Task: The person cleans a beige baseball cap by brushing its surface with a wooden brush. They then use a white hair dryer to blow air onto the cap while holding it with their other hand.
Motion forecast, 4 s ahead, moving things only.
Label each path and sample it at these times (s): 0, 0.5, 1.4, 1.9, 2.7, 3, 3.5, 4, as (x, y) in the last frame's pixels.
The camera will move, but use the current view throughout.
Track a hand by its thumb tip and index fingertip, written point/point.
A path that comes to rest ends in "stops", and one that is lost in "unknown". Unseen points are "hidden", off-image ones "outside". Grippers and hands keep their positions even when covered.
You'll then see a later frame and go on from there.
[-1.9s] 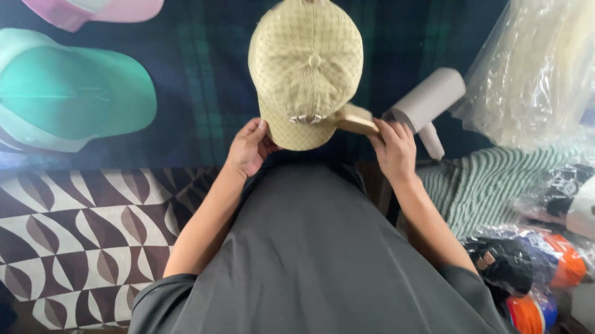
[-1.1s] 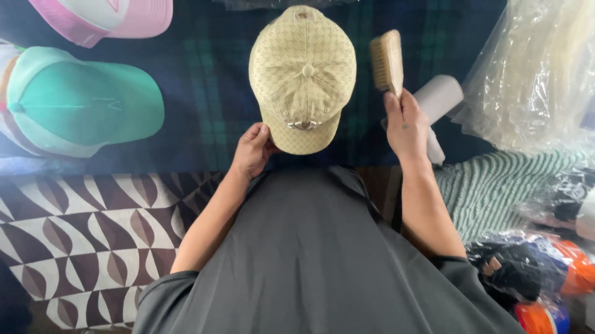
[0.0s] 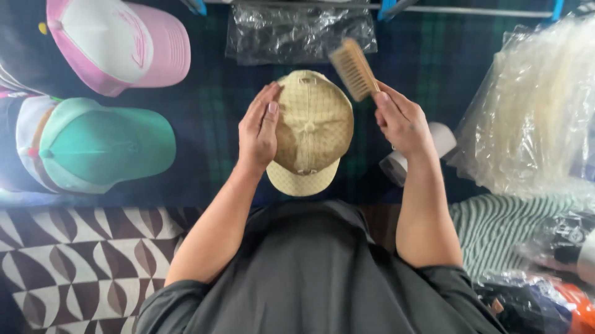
wooden brush: (356, 72) (356, 93) (356, 102) (354, 80) (366, 95) (351, 86) (366, 95) (375, 131)
right hand: (379, 94)/(372, 84) (378, 134)/(373, 131) (370, 114)/(372, 108) (373, 114)/(381, 94) (382, 115)/(379, 109) (374, 110)/(373, 94) (382, 117)/(377, 109) (384, 163)/(390, 146)

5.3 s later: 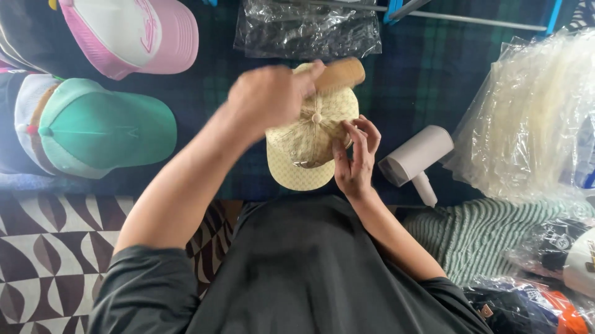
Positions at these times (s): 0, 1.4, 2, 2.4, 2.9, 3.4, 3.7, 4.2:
wooden brush: (337, 76) (296, 77) (247, 124) (259, 139) (277, 74) (306, 62) (354, 85) (293, 84)
left hand: (284, 94)/(320, 60) (269, 100)/(273, 79) (243, 147)/(238, 130) (257, 164)/(252, 143) (256, 94)/(256, 76) (278, 72)/(282, 73) (327, 85)/(337, 69) (264, 114)/(269, 83)
right hand: (338, 140)/(343, 125) (336, 136)/(352, 112) (339, 138)/(354, 112) (339, 137)/(353, 111) (343, 121)/(353, 96) (346, 122)/(361, 97) (348, 125)/(360, 103) (349, 128)/(362, 97)

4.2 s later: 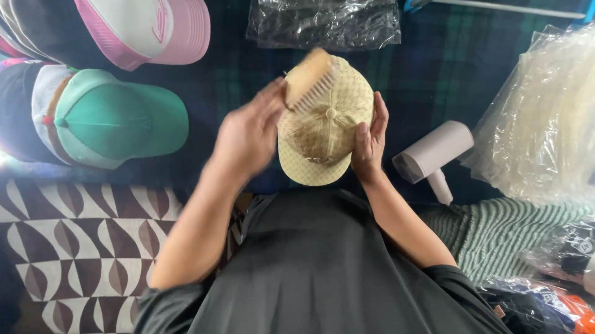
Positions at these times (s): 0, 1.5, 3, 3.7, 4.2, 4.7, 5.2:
beige baseball cap: (324, 122) (324, 106) (326, 117) stops
wooden brush: (308, 81) (317, 141) (308, 170) (381, 163) (386, 169) (349, 148) (322, 152)
left hand: (277, 111)/(284, 79) (318, 171)/(315, 158) (254, 138)/(286, 145) (280, 147)/(285, 145) stops
right hand: (364, 126)/(380, 95) (319, 182)/(318, 162) (327, 189)/(321, 175) (381, 186)/(388, 182) (390, 189)/(399, 184) (367, 173)/(377, 165) (347, 168)/(359, 167)

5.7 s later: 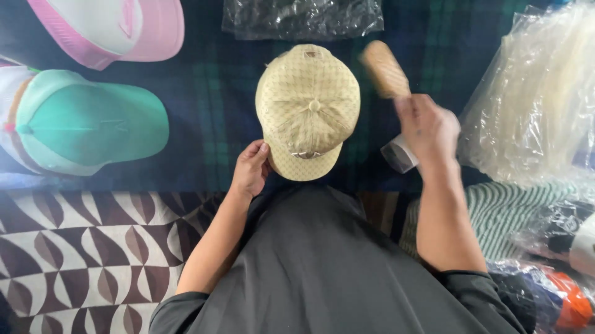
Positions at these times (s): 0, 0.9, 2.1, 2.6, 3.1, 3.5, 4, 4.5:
wooden brush: (387, 71) (372, 108) (370, 126) (346, 51) (361, 111) (371, 112) (361, 86) (352, 100)
left hand: (265, 145)/(270, 142) (265, 144)/(271, 142) (262, 143)/(268, 140) (262, 143)/(268, 141) (263, 143)/(268, 140) (262, 144)/(268, 141) (270, 157)/(269, 138) (325, 113)/(329, 96)
right hand: (400, 102)/(407, 107) (385, 143)/(377, 143) (376, 151)/(358, 164) (373, 71)/(369, 92) (370, 128)/(359, 145) (383, 144)/(374, 148) (359, 136)/(367, 138) (355, 122)/(363, 113)

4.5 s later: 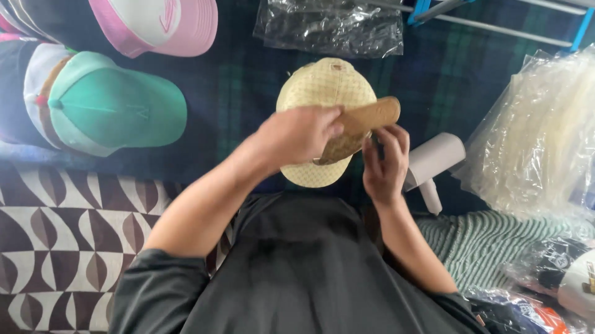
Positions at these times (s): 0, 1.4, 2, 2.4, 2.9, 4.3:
beige baseball cap: (324, 104) (324, 104) (324, 104) (324, 104) (324, 104) (326, 136)
wooden brush: (367, 116) (431, 123) (388, 111) stops
white hair dryer: (433, 160) (433, 160) (424, 160) (418, 160) (296, 198) (248, 96)
left hand: (340, 125)/(345, 110) (326, 182)/(330, 174) (249, 187)/(253, 186) (284, 199)/(288, 196) (338, 241)/(341, 227) (260, 123)/(265, 119)
right hand: (368, 137)/(377, 129) (398, 146)/(416, 135) (436, 175)/(447, 163) (405, 194)/(417, 178) (311, 243)/(312, 212) (391, 115)/(348, 104)

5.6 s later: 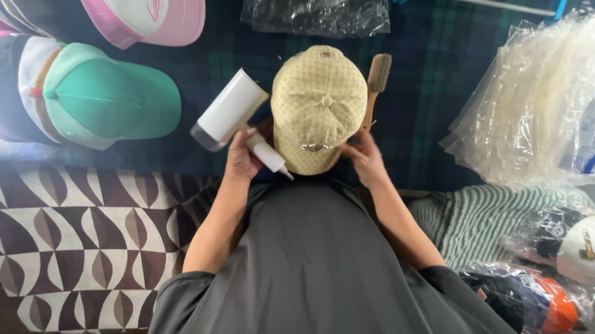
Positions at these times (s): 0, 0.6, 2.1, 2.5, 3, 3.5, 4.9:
beige baseball cap: (318, 109) (315, 116) (311, 127) (310, 126) (310, 123) (313, 111) (309, 124)
white hair dryer: (230, 110) (236, 83) (376, 50) (375, 53) (387, 39) (302, 45) (369, 45)
left hand: (255, 125)/(265, 116) (248, 120)/(236, 83) (334, 64)/(325, 46) (325, 47)/(319, 48) (346, 58)/(332, 42) (266, 73)/(251, 61) (313, 61)/(314, 48)
right hand: (339, 146)/(348, 128) (305, 72)/(303, 46) (312, 112)/(360, 77) (310, 111)/(363, 76) (312, 111)/(369, 71) (312, 113)/(383, 66) (310, 114)/(368, 70)

